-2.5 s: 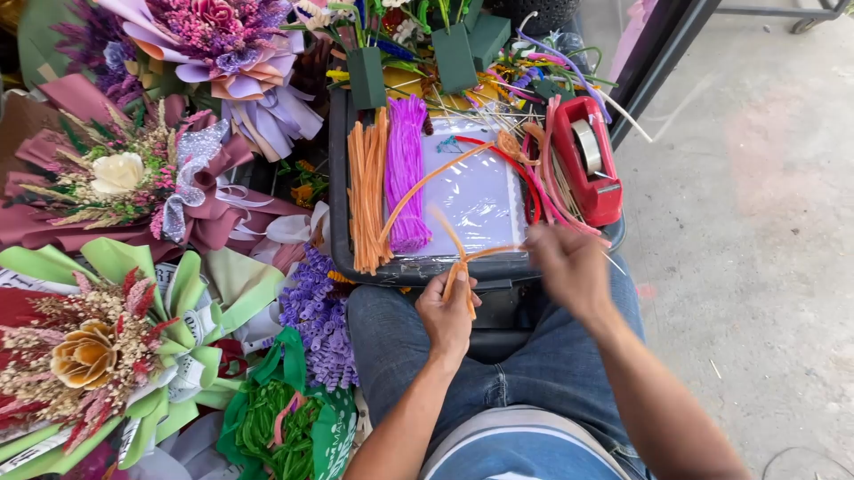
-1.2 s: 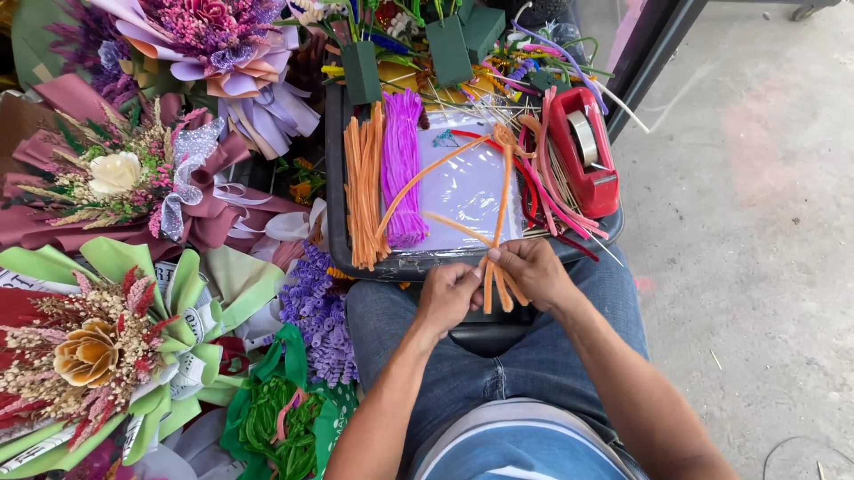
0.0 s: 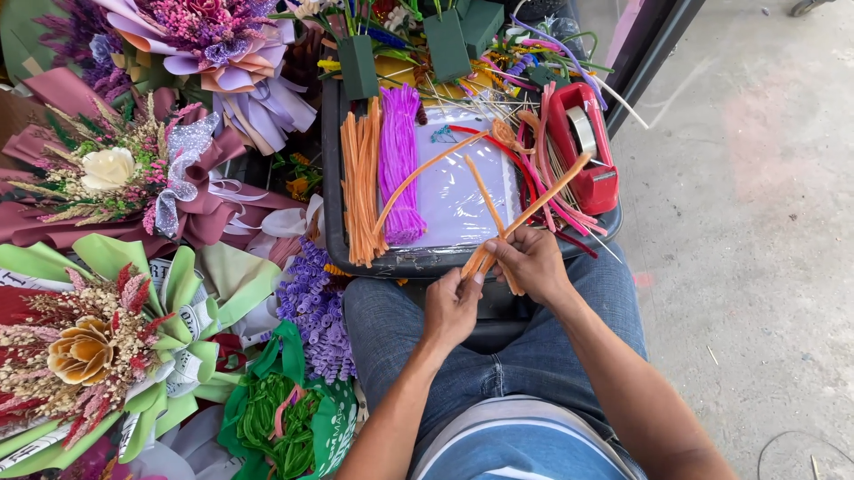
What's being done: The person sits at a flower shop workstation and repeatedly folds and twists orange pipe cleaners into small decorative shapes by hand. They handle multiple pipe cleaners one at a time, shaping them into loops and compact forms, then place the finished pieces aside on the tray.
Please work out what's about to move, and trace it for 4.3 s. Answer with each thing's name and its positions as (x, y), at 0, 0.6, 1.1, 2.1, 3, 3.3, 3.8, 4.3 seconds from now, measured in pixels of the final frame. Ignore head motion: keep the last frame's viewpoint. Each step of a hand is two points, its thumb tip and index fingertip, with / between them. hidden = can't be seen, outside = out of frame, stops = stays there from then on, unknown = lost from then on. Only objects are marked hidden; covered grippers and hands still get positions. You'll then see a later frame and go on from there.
left hand: (478, 275)/(480, 290) (485, 278)/(486, 281) (483, 275)/(492, 278) (477, 269)/(486, 289) (484, 273)/(485, 303) (481, 271)/(476, 292) (477, 272)/(469, 291) (479, 280)/(478, 301)
right hand: (482, 243)/(493, 253) (479, 264)/(486, 264) (482, 253)/(492, 255) (480, 233)/(491, 240) (480, 267)/(482, 258) (477, 260)/(484, 254) (472, 257)/(487, 254) (469, 254)/(482, 262)

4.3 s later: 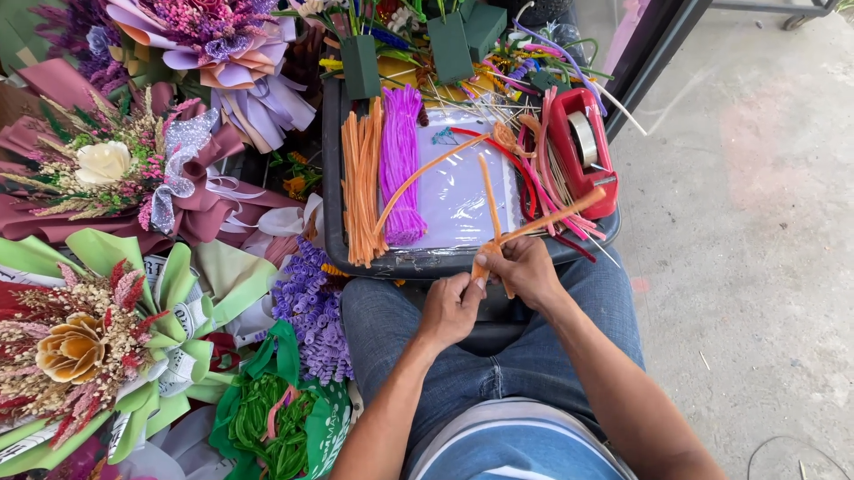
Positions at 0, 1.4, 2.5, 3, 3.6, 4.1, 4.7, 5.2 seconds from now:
left hand: (480, 281)/(478, 302) (488, 286)/(488, 312) (484, 267)/(492, 281) (488, 283)/(491, 284) (485, 268)/(483, 266) (489, 282)/(487, 282) (484, 266)/(484, 272) (483, 269)/(480, 270)
right hand: (471, 255)/(484, 263) (487, 239)/(494, 252) (477, 256)/(485, 252) (486, 249)/(493, 251) (477, 255)/(485, 253) (483, 253)/(489, 261) (483, 264)/(486, 259) (478, 272)/(477, 262)

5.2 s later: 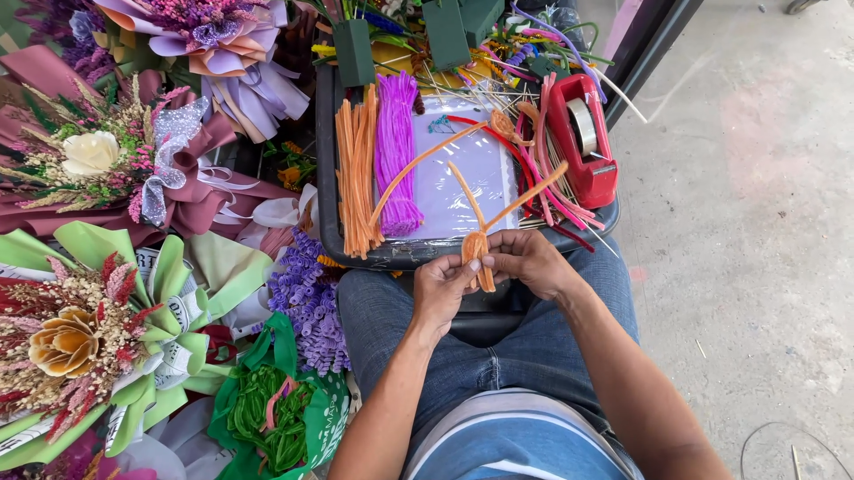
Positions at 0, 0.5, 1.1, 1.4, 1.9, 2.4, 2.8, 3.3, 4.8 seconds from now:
orange pipe cleaner petal: (476, 247) (477, 248) (477, 248) (481, 249) (491, 268) (480, 264) (477, 260) (471, 250) (486, 259)
left hand: (479, 260)/(477, 261) (478, 262)/(477, 264) (478, 263)/(476, 264) (484, 264)/(480, 265) (491, 260)/(489, 263) (475, 253)/(476, 259) (462, 251)/(465, 253) (460, 243)/(461, 245) (483, 251)/(481, 240)
right hand: (474, 264)/(474, 253) (474, 262)/(481, 258) (478, 260)/(481, 258) (467, 256)/(472, 253) (492, 282)/(499, 282) (481, 272)/(481, 272) (487, 295)/(484, 281) (479, 284)/(499, 253) (478, 266)/(481, 261)

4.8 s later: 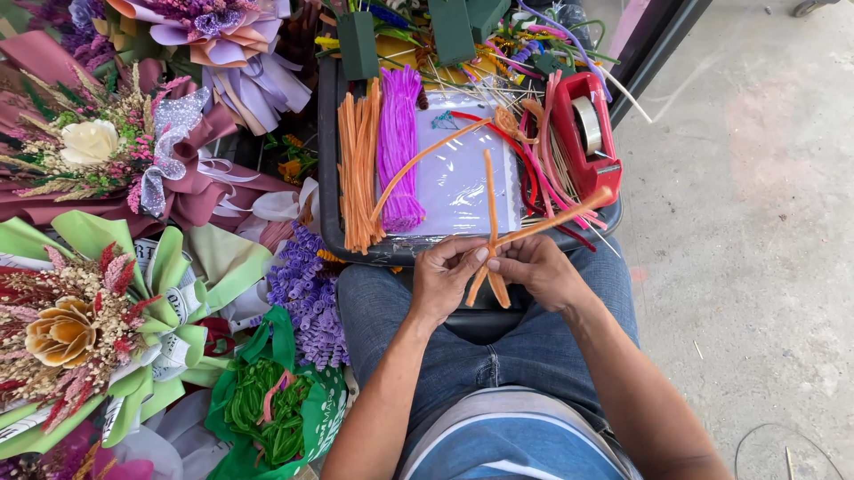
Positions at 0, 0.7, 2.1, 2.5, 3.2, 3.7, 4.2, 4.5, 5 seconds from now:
orange pipe cleaner petal: (490, 257) (477, 250) (485, 257) (480, 253) (485, 256) (485, 245) (473, 239) (479, 246) (483, 248)
left hand: (487, 248)/(485, 237) (483, 262)/(484, 271) (481, 262)/(483, 270) (486, 262)/(490, 273) (492, 278)/(487, 306) (488, 264)/(481, 296) (475, 258)/(484, 280) (479, 266)/(484, 291) (483, 268)/(488, 294)
right hand: (482, 264)/(484, 258) (491, 256)/(492, 253) (483, 268)/(486, 253) (479, 260)/(489, 248) (474, 242)/(484, 255) (484, 245)/(488, 244) (491, 251)/(489, 246) (492, 259)/(492, 253) (486, 249)/(489, 249)

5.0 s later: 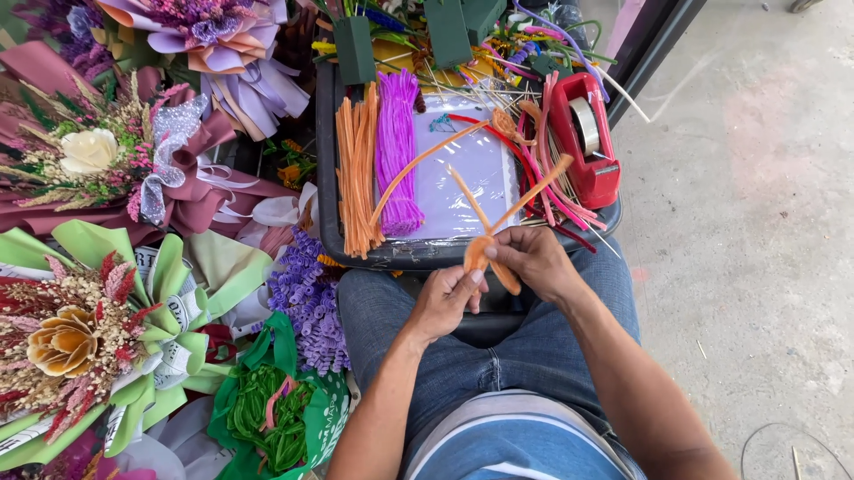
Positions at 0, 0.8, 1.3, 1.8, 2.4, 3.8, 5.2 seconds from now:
orange pipe cleaner petal: (482, 251) (473, 240) (465, 237) (467, 239) (478, 251) (465, 239) (468, 246)
left hand: (482, 271)/(487, 297) (478, 258)/(488, 277) (475, 248)/(483, 270) (473, 253)/(480, 278) (480, 264)/(485, 285) (474, 250)/(480, 271) (472, 260)/(487, 272)
right hand: (485, 251)/(488, 252) (479, 252)/(478, 246) (481, 264)/(482, 261) (482, 266)/(482, 267) (480, 243)/(476, 250) (474, 263)/(479, 257) (484, 233)/(481, 229)

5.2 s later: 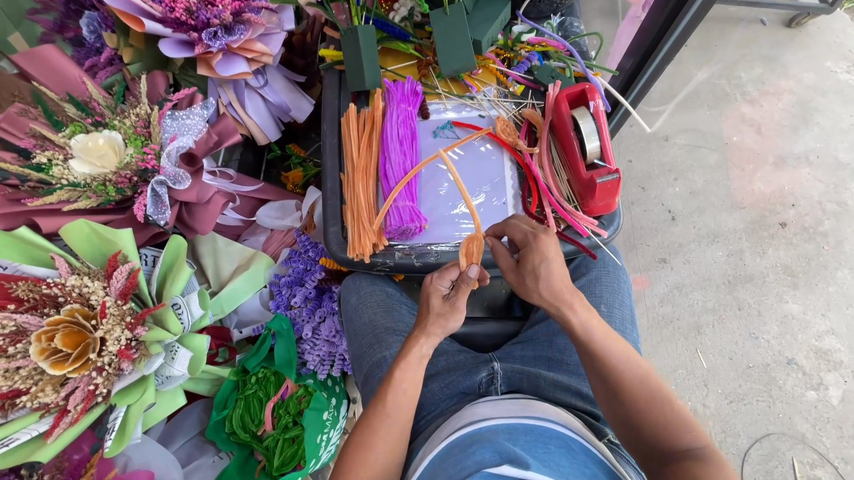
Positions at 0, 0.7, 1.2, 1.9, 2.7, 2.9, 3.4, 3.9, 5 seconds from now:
orange pipe cleaner petal: (471, 251) (469, 235) (471, 229) (467, 230) (473, 236) (477, 245) (476, 251) (481, 254) (479, 240)
left hand: (475, 265)/(490, 277) (479, 246)/(486, 273) (479, 243)/(484, 272) (481, 243)/(492, 248) (482, 244)/(496, 249) (467, 232)/(476, 234) (471, 228)/(471, 243) (455, 226)/(482, 211) (480, 263)/(474, 255)
right hand: (487, 238)/(484, 234) (485, 243)/(484, 245) (486, 246)/(489, 245) (481, 252)/(478, 253) (478, 265)/(480, 285) (483, 268)/(481, 286) (485, 275)/(481, 290) (496, 279)/(496, 295) (485, 259)/(491, 286)

